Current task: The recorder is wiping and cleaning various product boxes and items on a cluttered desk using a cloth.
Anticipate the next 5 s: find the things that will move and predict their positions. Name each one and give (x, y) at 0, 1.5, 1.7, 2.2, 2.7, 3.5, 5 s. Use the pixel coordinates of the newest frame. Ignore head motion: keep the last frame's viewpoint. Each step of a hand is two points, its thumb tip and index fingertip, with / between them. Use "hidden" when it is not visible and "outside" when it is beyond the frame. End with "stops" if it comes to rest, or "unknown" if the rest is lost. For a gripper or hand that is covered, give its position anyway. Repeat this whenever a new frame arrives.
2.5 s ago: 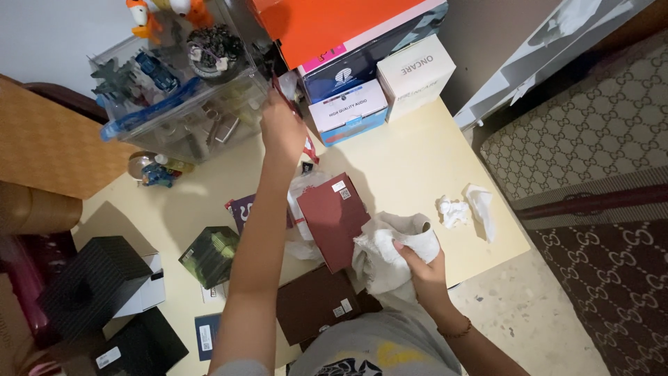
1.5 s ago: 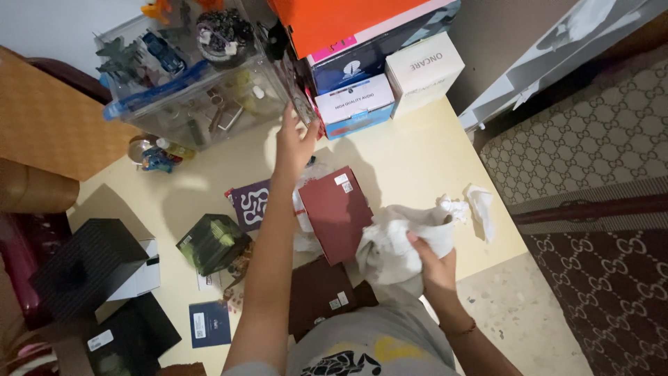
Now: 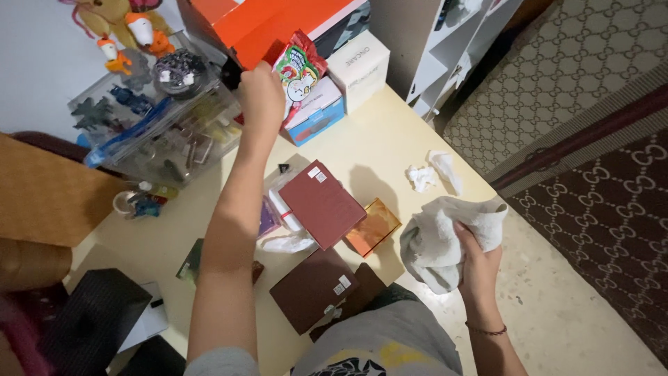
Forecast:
light grey cloth: (447, 238) (388, 211) (373, 222) (341, 244) (424, 133) (379, 134) (379, 134)
black striped Conquer box: (96, 319) (96, 319) (96, 319) (96, 319) (96, 319) (113, 319) (254, 360)
white wet wipe: (287, 243) (287, 243) (287, 243) (287, 243) (287, 243) (287, 243) (296, 232)
navy blue card with barcode: (228, 359) (228, 359) (228, 359) (244, 349) (243, 340) stops
left hand: (277, 71)/(271, 76) (340, 348)/(304, 302) (328, 361)/(289, 317) (257, 363)/(231, 362) (190, 375)/(192, 374) (96, 350)/(68, 362) outside/(215, 365)
right hand: (458, 228)/(461, 216) (370, 225)/(383, 205) (373, 245)/(381, 221) (325, 264)/(335, 237) (421, 123)/(418, 117) (162, 302)/(151, 277) (298, 257)/(290, 238)

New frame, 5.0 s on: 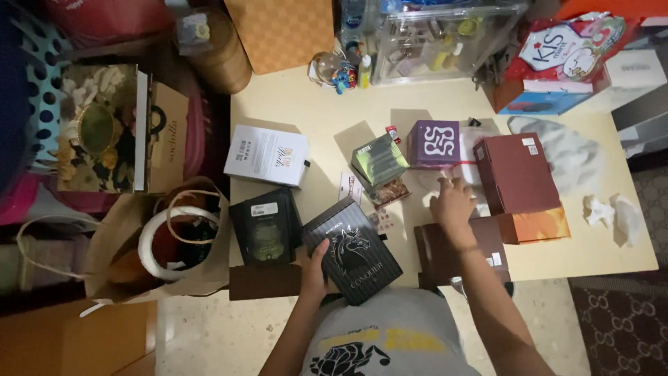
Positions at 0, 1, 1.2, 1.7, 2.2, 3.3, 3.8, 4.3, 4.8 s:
black striped Conquer box: (352, 251) (358, 238) (367, 257) (368, 248) (338, 205) (337, 149) (346, 154) (334, 154) outside
white wet wipe: (455, 178) (361, 178) (387, 192) (383, 199) (395, 224) (420, 149) (375, 134) (396, 161) (374, 159)
left hand: (325, 243)/(320, 232) (326, 221)/(325, 207) (335, 236)/(339, 211) (335, 236)/(338, 194) (283, 198)/(299, 182) (326, 173)/(292, 138) (346, 173)/(325, 127) (290, 176)/(281, 137) outside
right hand: (436, 198)/(442, 179) (373, 195)/(366, 176) (394, 179)/(383, 175) (376, 184)/(348, 196) (382, 200)/(365, 206) (420, 151)/(414, 148) (388, 130)/(381, 133) (387, 170)/(385, 155) (378, 157)/(370, 157)

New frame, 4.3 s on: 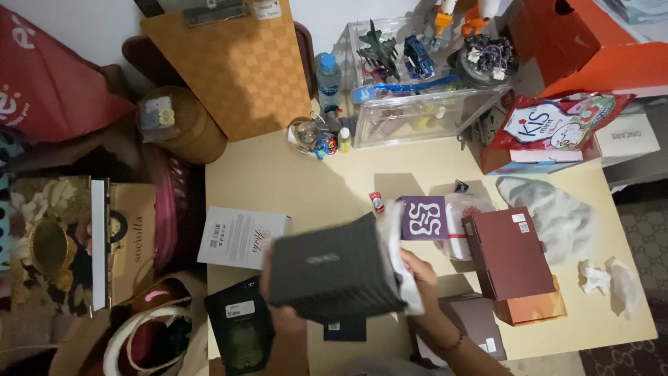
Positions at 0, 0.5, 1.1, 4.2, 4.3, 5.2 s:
black striped Conquer box: (334, 272) (197, 126) (232, 147) (196, 152) (187, 155) (187, 155)
white wet wipe: (401, 259) (377, 255) (394, 216) hidden hidden (295, 192)
white printed perfume box: (243, 238) (243, 238) (243, 238) (243, 238) (243, 238) (277, 223)
left hand: (286, 310)/(274, 258) (182, 133)/(111, 107) (220, 166)/(196, 130) (181, 179)/(147, 148) (189, 189)/(146, 165) (275, 221)/(241, 211)
right hand: (392, 273)/(389, 253) (382, 256)/(373, 254) (411, 213)/(401, 219) unknown

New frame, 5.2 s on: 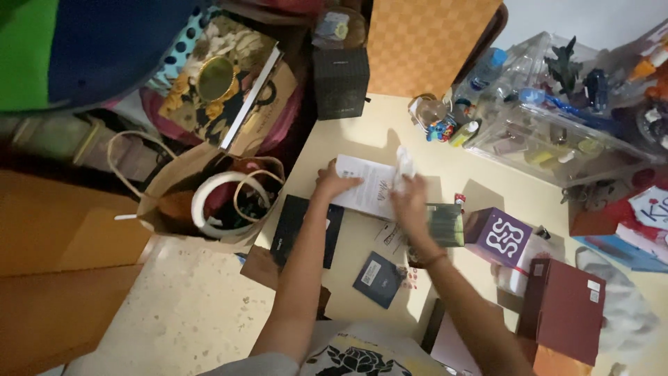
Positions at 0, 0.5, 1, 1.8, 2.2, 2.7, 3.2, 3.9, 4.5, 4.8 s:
white wet wipe: (403, 169) (439, 144) (447, 189) (450, 228) (366, 264) (494, 277) (487, 283) (479, 291) (478, 244) (459, 240)
white printed perfume box: (365, 186) (389, 154) (401, 252) (383, 283) (389, 273) (374, 270) (394, 266) (387, 243) (411, 249) (417, 235)
left hand: (365, 184)/(338, 159) (382, 167)/(355, 125) (357, 242)/(375, 241) (358, 268)/(355, 236) (366, 265)/(357, 224) (340, 255)/(343, 219) (357, 251)/(364, 228) (375, 279)/(352, 230) (378, 275)/(375, 226) (376, 258)/(385, 199)
right hand: (391, 190)/(406, 174) (409, 169)/(427, 155) (424, 247)/(439, 222) (440, 269)/(442, 234) (388, 285)/(376, 263) (489, 310)/(485, 276) (429, 273)/(398, 253) (485, 284)/(474, 260) (470, 249)/(469, 218) (457, 244)/(452, 225)

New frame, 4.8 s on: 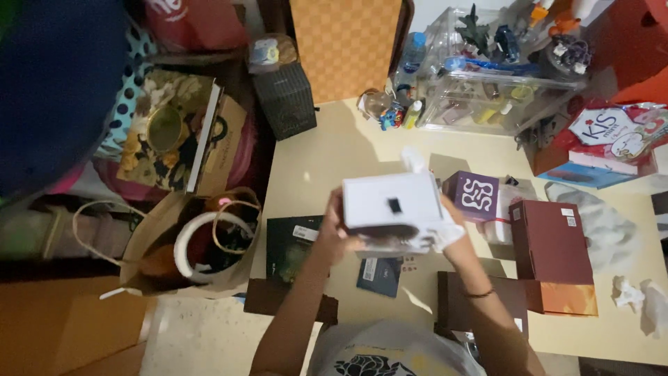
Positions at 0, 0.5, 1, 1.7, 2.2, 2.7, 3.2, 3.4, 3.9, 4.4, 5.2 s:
white wet wipe: (430, 204) (418, 219) (437, 221) (429, 227) (408, 247) (423, 250) (406, 246) (387, 267) (424, 266) (531, 299) (522, 302)
white printed perfume box: (391, 211) (346, 98) (343, 84) (321, 87) (335, 81) (327, 84) stops
small black box with green emblem: (295, 252) (295, 252) (295, 252) (295, 252) (295, 252) (295, 252) (295, 252) (293, 252) (382, 271) (403, 271) (415, 302)
left hand: (362, 244)/(352, 188) (336, 107)/(314, 59) (346, 94)/(322, 55) (306, 102)/(296, 49) (325, 115)/(321, 67) (317, 99)/(322, 57) (313, 237)/(273, 198) (315, 279)/(271, 238) (377, 298)/(356, 251) (396, 295)/(386, 252) (458, 289)/(444, 266)
right hand: (429, 208)/(419, 193) (428, 214)/(415, 203) (446, 211)/(429, 202) (439, 218)/(424, 206) (413, 242)/(401, 233) (426, 247)/(414, 237) (401, 264)/(404, 230) (392, 279)/(391, 248) (431, 274)/(429, 263) (530, 301)/(537, 302) (505, 316)/(533, 304)

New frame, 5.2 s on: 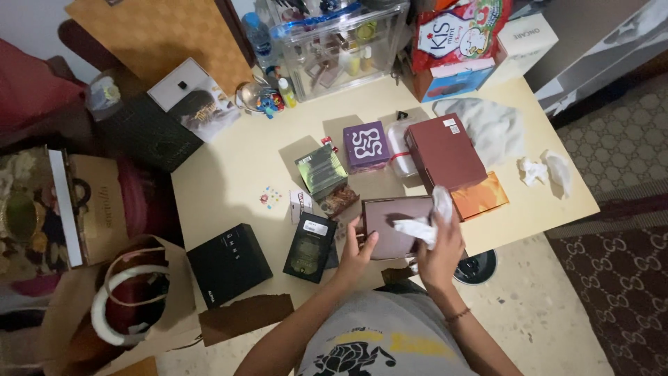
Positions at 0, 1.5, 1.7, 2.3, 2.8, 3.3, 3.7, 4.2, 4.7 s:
white wet wipe: (428, 219) (344, 171) (369, 165) (377, 196) (343, 231) (358, 214) (354, 183) (308, 238) (370, 208)
dark brown cardboard box: (397, 228) (299, 217) (334, 209) (303, 176) (276, 178) (325, 193) (299, 217) (194, 167) (169, 159)
left hand: (375, 234)/(363, 218) (308, 227)/(341, 228) (295, 217)/(322, 212) (272, 216)/(290, 198) (287, 224)/(264, 199) (296, 242)/(236, 192) (294, 226)/(270, 199) (201, 190)/(158, 178) (171, 182)/(132, 166)
right hand: (422, 238)/(435, 216) (347, 182)/(341, 186) (363, 186)/(354, 184) (372, 213)/(365, 192) (344, 235)/(343, 210) (336, 214)/(346, 195) (344, 200)/(343, 198) (306, 241)/(291, 237) (376, 200)/(371, 213)

